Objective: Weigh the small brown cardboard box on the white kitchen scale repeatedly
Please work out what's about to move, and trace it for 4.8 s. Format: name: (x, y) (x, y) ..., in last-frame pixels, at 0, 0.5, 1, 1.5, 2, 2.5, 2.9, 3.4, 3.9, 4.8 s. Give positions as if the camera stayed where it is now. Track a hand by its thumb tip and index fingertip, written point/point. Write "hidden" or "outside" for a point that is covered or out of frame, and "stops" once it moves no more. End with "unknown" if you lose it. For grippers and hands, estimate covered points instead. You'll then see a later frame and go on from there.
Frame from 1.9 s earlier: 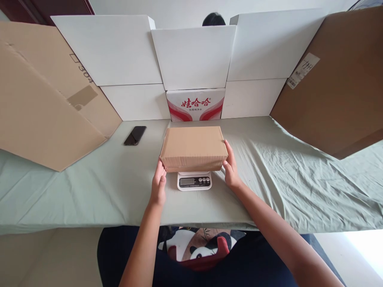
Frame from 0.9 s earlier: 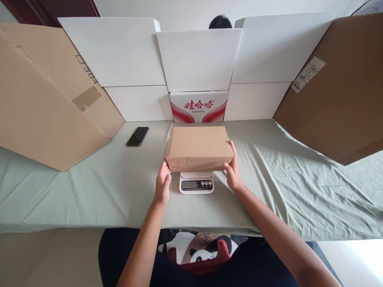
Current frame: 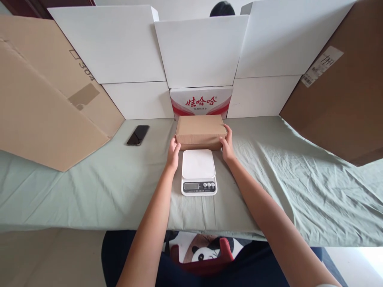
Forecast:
small brown cardboard box: (201, 132) (201, 132) (200, 132) (200, 132) (200, 132) (201, 132) (200, 133) (199, 130) (200, 145) (198, 153)
left hand: (179, 141)/(178, 133) (180, 142)/(179, 133) (179, 142)/(178, 133) (179, 142)/(179, 134) (179, 143)/(179, 134) (179, 142)/(179, 133) (178, 142)/(178, 134) (177, 141)/(180, 135) (169, 173)/(173, 154) (169, 175)/(171, 158)
right hand: (220, 137)/(223, 125) (220, 137)/(223, 125) (220, 137)/(223, 125) (220, 137)/(223, 125) (220, 137)/(222, 125) (219, 137)/(223, 124) (218, 138)/(219, 126) (215, 140)/(217, 127) (222, 163)/(228, 143) (221, 166)/(225, 146)

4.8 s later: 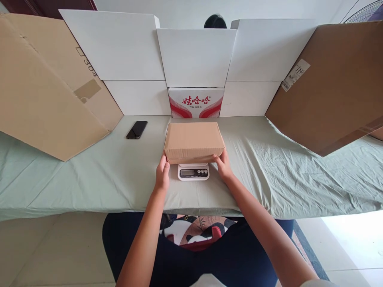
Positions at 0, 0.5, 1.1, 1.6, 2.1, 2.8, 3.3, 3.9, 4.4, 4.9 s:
small brown cardboard box: (194, 143) (194, 143) (194, 143) (194, 143) (194, 143) (194, 143) (195, 139) (192, 126) stops
left hand: (168, 161)/(169, 148) (167, 161)/(165, 148) (164, 160)/(164, 147) (163, 159)/(164, 147) (164, 158)/(166, 147) (164, 158)/(167, 147) (165, 153)/(169, 144) (169, 131)/(173, 130) (158, 130)/(159, 125) (161, 130)/(162, 126)
right hand: (213, 154)/(216, 138) (219, 153)/(225, 136) (228, 146)/(227, 136) (228, 144)/(224, 138) (229, 144)/(221, 139) (228, 144)/(220, 141) (219, 146)/(218, 134) (209, 130)/(209, 121) (217, 129)/(221, 123) (217, 130)/(218, 123)

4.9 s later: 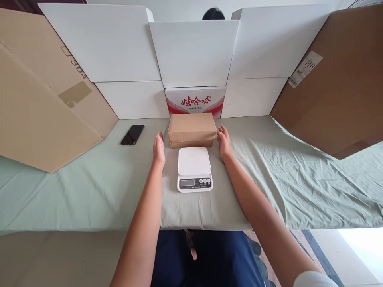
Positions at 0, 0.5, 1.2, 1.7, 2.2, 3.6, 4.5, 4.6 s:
small brown cardboard box: (192, 130) (192, 130) (194, 129) (191, 132) (192, 147) stops
left hand: (157, 135)/(159, 130) (163, 136)/(168, 131) (169, 136)/(176, 133) (164, 150)/(166, 138) (159, 171)/(164, 154) (156, 170)/(160, 155) (154, 167)/(161, 157) (154, 167)/(162, 158)
right hand: (219, 132)/(220, 125) (209, 136)/(210, 126) (205, 138)/(214, 121) (207, 148)/(218, 128) (211, 163)/(220, 142) (219, 163)/(230, 143) (233, 157)/(230, 147) (233, 157)/(230, 148)

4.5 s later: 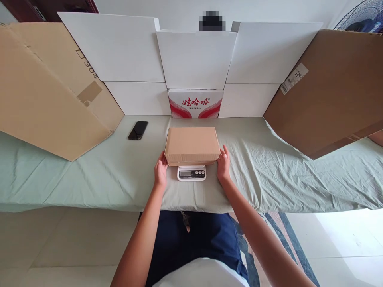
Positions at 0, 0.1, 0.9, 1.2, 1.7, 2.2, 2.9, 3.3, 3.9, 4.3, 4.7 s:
small brown cardboard box: (192, 146) (192, 146) (192, 146) (193, 146) (192, 145) (192, 146) (190, 137) (194, 126) stops
left hand: (159, 160)/(164, 152) (159, 160)/(165, 153) (161, 160)/(167, 155) (163, 160)/(169, 156) (162, 160)/(167, 153) (161, 160)/(166, 151) (162, 150)/(167, 143) unknown
right hand: (224, 154)/(223, 146) (224, 154)/(223, 146) (221, 154)/(217, 148) (221, 154)/(218, 149) (220, 153)/(216, 150) (223, 152)/(217, 150) (207, 150)/(216, 134) (206, 138)/(214, 125) (206, 136)/(215, 124) (203, 139)/(211, 127) (205, 138)/(213, 127)

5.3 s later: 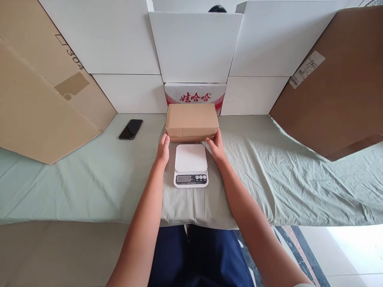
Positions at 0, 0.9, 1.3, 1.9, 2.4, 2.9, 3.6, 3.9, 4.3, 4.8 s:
small brown cardboard box: (192, 123) (192, 144) (193, 145) (194, 137) (192, 123) (191, 126) (191, 127) (190, 123) (197, 139) (191, 146)
left hand: (167, 134)/(171, 129) (161, 166)/(164, 152) (161, 167)/(162, 151) (159, 161)/(165, 144) (170, 136)/(173, 128) (164, 134)/(168, 128) (167, 135)/(172, 130) (168, 135)/(170, 128) (166, 168)/(169, 149) (158, 171)/(162, 154)
right hand: (207, 137)/(211, 124) (212, 166)/(216, 150) (216, 165)/(222, 150) (213, 157)/(227, 135) (206, 136)/(217, 121) (209, 135)/(222, 122) (207, 134)/(212, 122) (206, 135)/(215, 120) (217, 157)/(231, 137) (212, 164)/(222, 144)

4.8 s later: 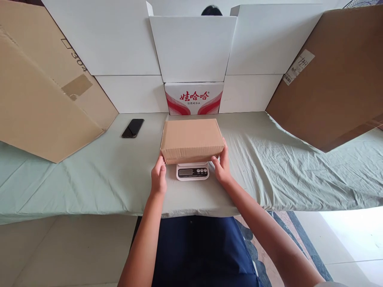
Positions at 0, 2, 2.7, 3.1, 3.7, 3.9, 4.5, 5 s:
small brown cardboard box: (192, 141) (192, 125) (192, 124) (192, 124) (195, 129) (196, 138) stops
left hand: (162, 164)/(165, 150) (169, 135)/(172, 129) (167, 134)/(172, 128) (167, 134)/(173, 129) (164, 159)/(168, 143) (162, 170)/(166, 152) unknown
right hand: (213, 157)/(222, 139) (208, 129)/(213, 119) (209, 132)/(214, 120) (206, 133)/(210, 122) (214, 152)/(222, 133) (215, 161)/(223, 142) (214, 160)/(220, 141) (216, 159)/(225, 141)

